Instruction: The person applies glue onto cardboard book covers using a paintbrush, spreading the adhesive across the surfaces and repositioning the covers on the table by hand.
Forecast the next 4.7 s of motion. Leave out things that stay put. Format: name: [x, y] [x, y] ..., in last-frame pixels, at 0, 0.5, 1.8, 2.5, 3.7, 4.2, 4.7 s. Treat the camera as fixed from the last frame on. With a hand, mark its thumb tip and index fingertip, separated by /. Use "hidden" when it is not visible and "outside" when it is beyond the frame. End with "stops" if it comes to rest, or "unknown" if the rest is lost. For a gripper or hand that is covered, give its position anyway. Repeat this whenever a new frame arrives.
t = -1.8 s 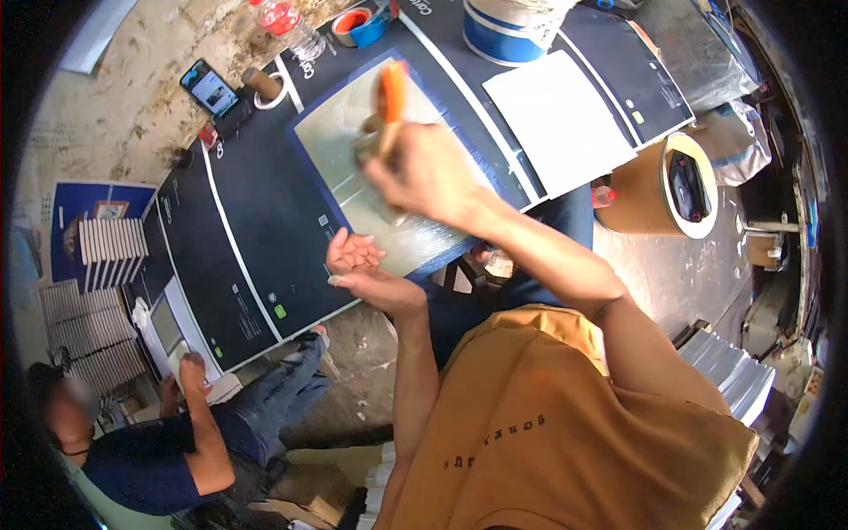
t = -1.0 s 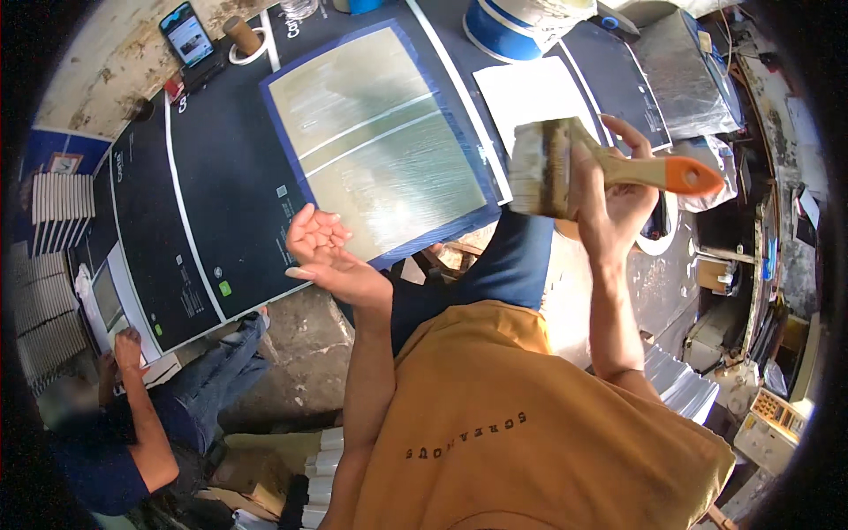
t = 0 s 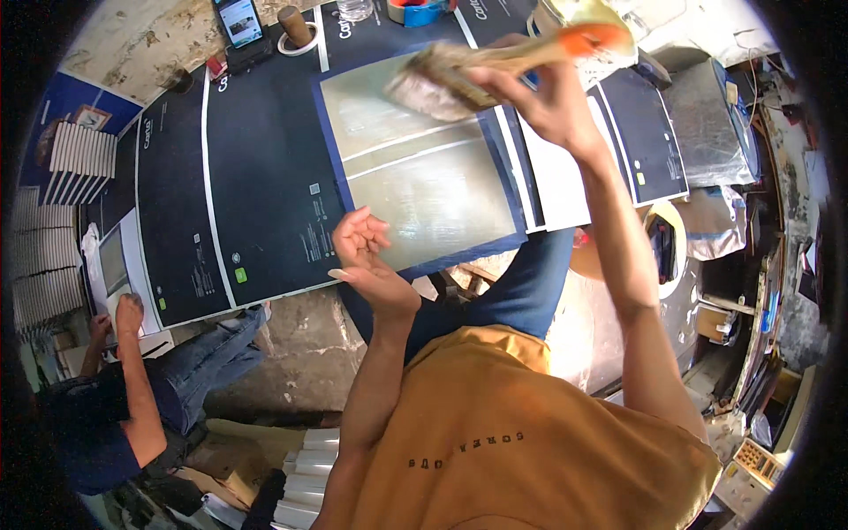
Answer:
paintbrush with orange-tipped wooden handle: [490, 64] [390, 23] outside [506, 54] [341, 155] [352, 260] [392, 202]
left hand: [332, 277]/[366, 207] [348, 281]/[383, 216] [361, 265]/[383, 205] [343, 257]/[369, 205] [401, 8]/[375, 69] [408, 12]/[390, 32] [411, 19]/[380, 36]
right hand: [480, 72]/[491, 53] [393, 24]/[394, 10] [412, 0]/outside [480, 66]/[497, 67] [359, 173]/[329, 158] [361, 244]/[332, 228] [401, 228]/[371, 203]

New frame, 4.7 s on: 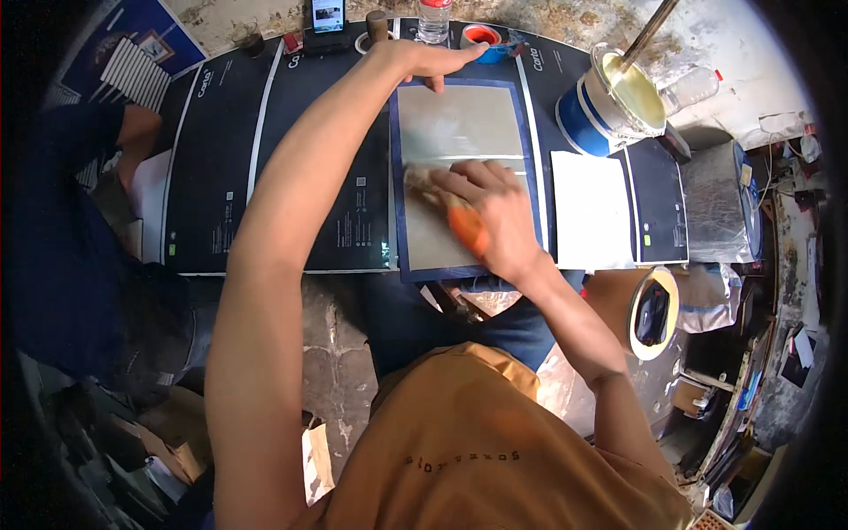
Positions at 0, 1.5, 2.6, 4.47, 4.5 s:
paintbrush with orange-tipped wooden handle: [444, 203] [448, 306] [500, 344] [486, 114] [473, 115]
left hand: [484, 56]/[448, 63] [484, 48]/[445, 52] [498, 53]/[443, 56] [422, 242]/[412, 210] [423, 244]/[411, 212]
right hand: [445, 227]/[427, 199] [456, 323]/[439, 298] [505, 329]/[480, 316] [484, 119]/[498, 125] [465, 120]/[481, 129]

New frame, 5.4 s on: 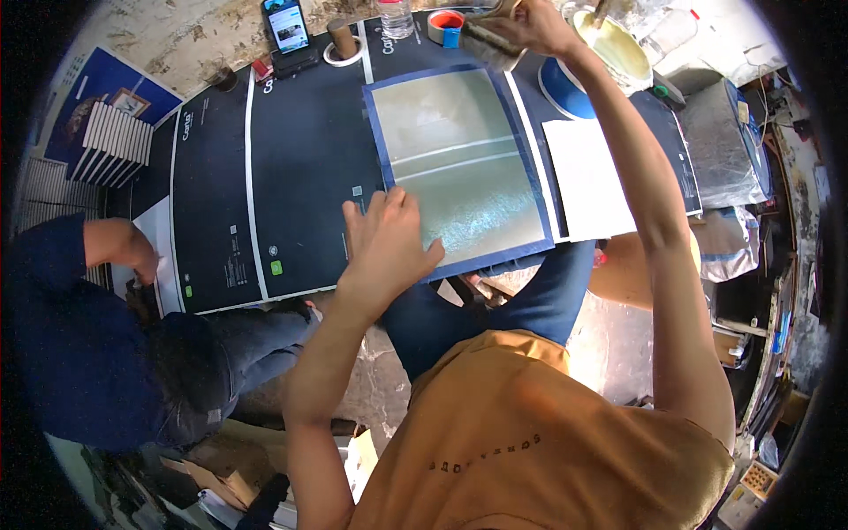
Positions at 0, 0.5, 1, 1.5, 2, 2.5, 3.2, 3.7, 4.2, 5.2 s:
paintbrush with orange-tipped wooden handle: [501, 26] [387, 54] [448, 41] [501, 52] [426, 90] [570, 96] [527, 91] [423, 119] [521, 75] [454, 109]
right hand: [495, 28]/[495, 25] [388, 44]/[388, 39] [429, 50]/[432, 39] [495, 50]/[509, 51] [412, 89]/[429, 96] [553, 91]/[558, 101] [526, 107]/[522, 94] [423, 134]/[426, 119] [514, 96]/[523, 79] [446, 111]/[463, 121]

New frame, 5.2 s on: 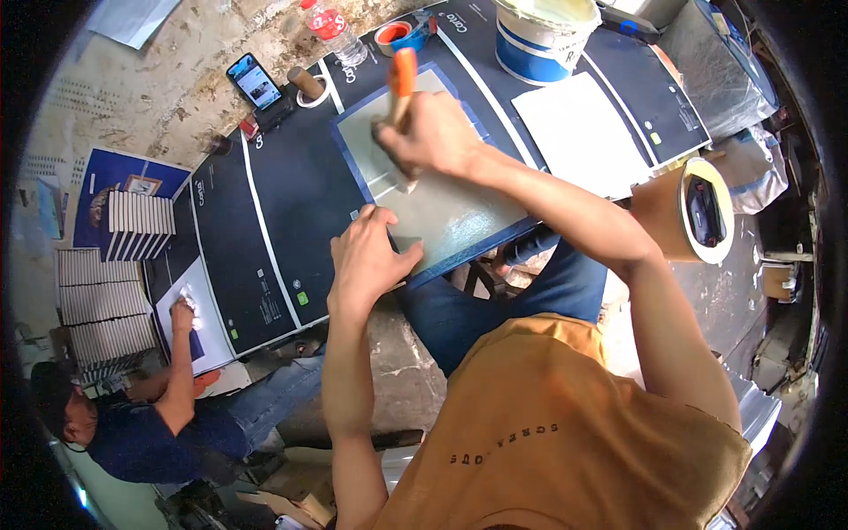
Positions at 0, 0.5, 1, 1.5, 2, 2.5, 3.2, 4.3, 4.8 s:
paintbrush with orange-tipped wooden handle: [399, 122] [691, 129] [697, 146] [384, 73] [462, 71] [556, 116] [715, 202] [749, 174] [716, 139]
blue-edged cardboard book cover: [432, 172] [422, 165] [398, 177] [392, 186] [403, 183] [398, 185] [366, 205] [262, 275] [262, 275]
left hand: [414, 245]/[388, 226] [365, 196]/[342, 185] [340, 197]/[333, 190] [337, 201]/[335, 192] [339, 202]/[339, 195] [333, 206]/[331, 197] [308, 222]/[308, 214] [371, 113]/[373, 106] [396, 125]/[379, 109]
right hand: [390, 127]/[413, 129] [689, 117]/[687, 121] [700, 135]/[693, 128] [383, 59]/[405, 63] [441, 64]/[464, 69] [524, 104]/[538, 122] [722, 197]/[722, 189] [755, 166]/[754, 163] [724, 141]/[717, 130]

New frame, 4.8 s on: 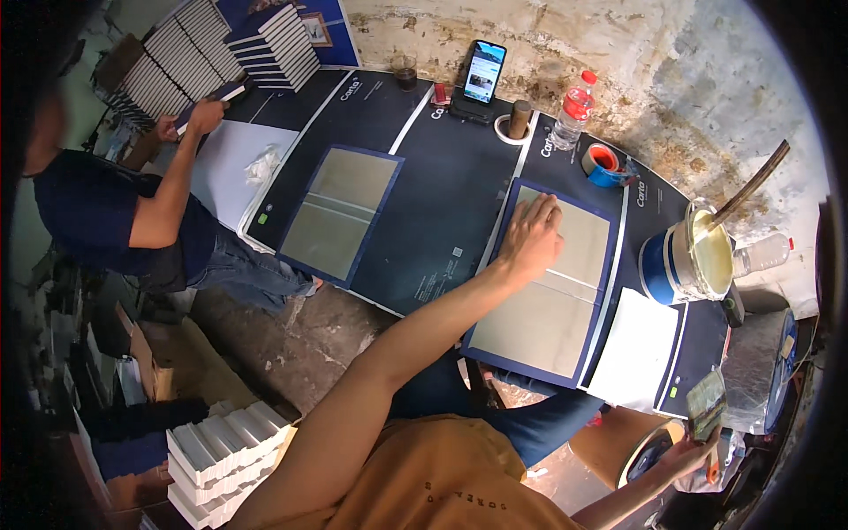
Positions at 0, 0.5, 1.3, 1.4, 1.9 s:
paintbrush with orange-tipped wooden handle: [710, 427] [690, 421] [799, 346] [805, 298] [715, 246]
left hand: [554, 231]/[556, 208] [551, 231]/[550, 237] [572, 240]/[548, 244] [561, 234]/[537, 241] [566, 230]/[542, 235]
right hand: [714, 432]/[716, 421] [700, 429]/[694, 419] [799, 370]/[805, 359] [808, 310]/[807, 298] [717, 238]/[720, 246]

